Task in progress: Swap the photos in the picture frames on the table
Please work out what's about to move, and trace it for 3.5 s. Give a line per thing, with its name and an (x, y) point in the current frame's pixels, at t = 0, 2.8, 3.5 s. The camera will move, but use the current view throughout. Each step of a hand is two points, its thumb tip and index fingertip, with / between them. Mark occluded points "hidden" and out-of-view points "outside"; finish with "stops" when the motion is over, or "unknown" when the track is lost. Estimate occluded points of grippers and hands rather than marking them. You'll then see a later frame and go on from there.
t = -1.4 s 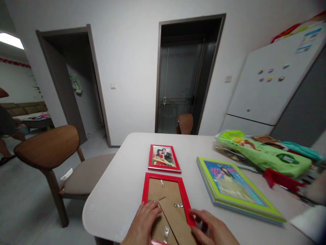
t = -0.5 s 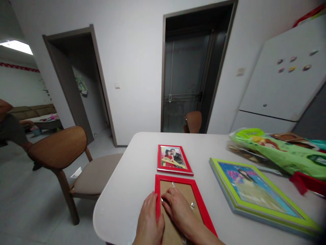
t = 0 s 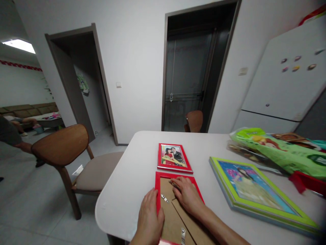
red picture frame: (181, 210) hidden (198, 214)
brown backing board with clips: (178, 212) (132, 201) (132, 201)
purple wedding photo: hidden (168, 209) (166, 199)
left hand: (159, 209)/(158, 191) (150, 223)/(150, 200) (164, 211)/(164, 191)

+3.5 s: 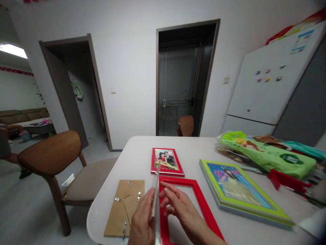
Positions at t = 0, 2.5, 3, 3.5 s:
red picture frame: (186, 212) hidden hidden (180, 204)
brown backing board with clips: (126, 207) hidden hidden (180, 204)

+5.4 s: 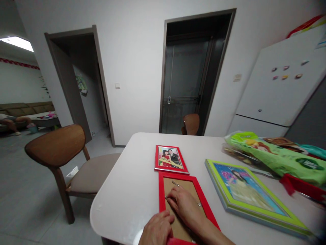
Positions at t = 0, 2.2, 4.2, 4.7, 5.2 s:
red picture frame: (184, 206) (210, 193) (252, 190) stops
red picture frame: (171, 159) (171, 159) (166, 198) (174, 205) (174, 204)
brown backing board with clips: (184, 206) hidden (166, 199) (173, 205) (173, 202)
purple wedding photo: hidden (211, 193) (252, 190) stops
brown backing board with clips: hidden hidden (166, 199) (173, 205) (173, 202)
left hand: (175, 237)/(175, 236) (206, 220)/(186, 185) unknown

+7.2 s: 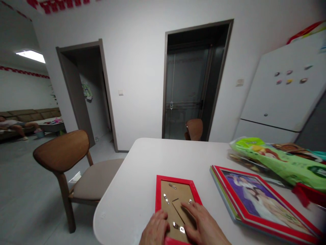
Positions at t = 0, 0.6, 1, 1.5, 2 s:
red picture frame: (178, 210) (184, 213) (189, 214) stops
brown backing board with clips: (178, 208) (145, 205) (137, 210) (129, 208) (129, 208)
photo of couple in red dress and dark suit: hidden (186, 214) (186, 214) (163, 198) (159, 212)
brown backing board with clips: (178, 208) (145, 205) (137, 210) (129, 208) (129, 208)
left hand: outside/(171, 229) (133, 199)/(130, 193) (131, 205)/(129, 192) (160, 209)/(162, 191) (139, 224)/(142, 208)
right hand: (188, 223)/(182, 203) (198, 208)/(197, 195) (204, 207)/(203, 190) (204, 206)/(204, 189) (205, 210)/(202, 198)

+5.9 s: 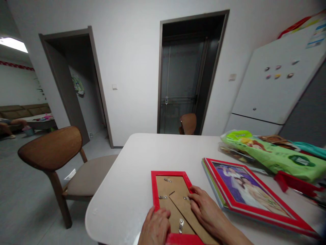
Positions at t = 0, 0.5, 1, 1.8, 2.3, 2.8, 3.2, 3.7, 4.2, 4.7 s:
red picture frame: (247, 189) (247, 189) (247, 189) (247, 189) (247, 189) (247, 189) (245, 208) (212, 195) (174, 174) (173, 160)
red picture frame: (176, 205) (175, 207) (175, 205) (173, 204) (195, 194) (224, 182) (254, 180) (214, 172) (173, 157) (185, 160)
photo of couple in red dress and dark suit: hidden hidden hidden hidden hidden (225, 182) (255, 180) (214, 171) (173, 156) (185, 156)
green picture frame with photo: (214, 184) (214, 184) (214, 184) (214, 184) (214, 184) (241, 201) (265, 217) (218, 199) (176, 176) hidden
left hand: outside/(172, 228) outside/(170, 231) outside/(168, 234) (165, 232)/(166, 232) unknown
right hand: (191, 199)/(185, 197) (184, 243)/(173, 232) (163, 201)/(160, 204) (167, 178)/(167, 181) (195, 182)/(188, 183) (239, 181)/(229, 168) (271, 178)/(262, 172) (235, 182)/(223, 177) (189, 157)/(191, 152) (192, 158)/(200, 126)

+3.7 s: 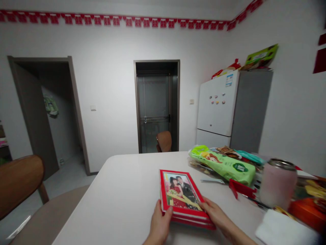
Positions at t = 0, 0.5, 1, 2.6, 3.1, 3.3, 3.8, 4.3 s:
red picture frame: (186, 218) (149, 201) (147, 185) stops
red picture frame: (182, 193) (146, 182) (138, 191) (176, 235) outside outside outside outside
brown backing board with clips: hidden hidden hidden (175, 236) outside stops
photo of couple in red dress and dark suit: (182, 192) (146, 181) (138, 187) hidden hidden hidden hidden hidden
green picture frame with photo: (186, 224) (147, 205) hidden hidden hidden hidden hidden hidden
brown backing board with clips: hidden hidden hidden (175, 236) outside stops
left hand: (172, 207)/(165, 199) (134, 190)/(129, 187) (146, 187)/(131, 157) unknown
right hand: (198, 200)/(191, 196) (160, 179)/(162, 173) (144, 188)/(153, 154) (206, 229)/(193, 211) outside/(165, 224) outside/(167, 225) outside/(165, 239) outside

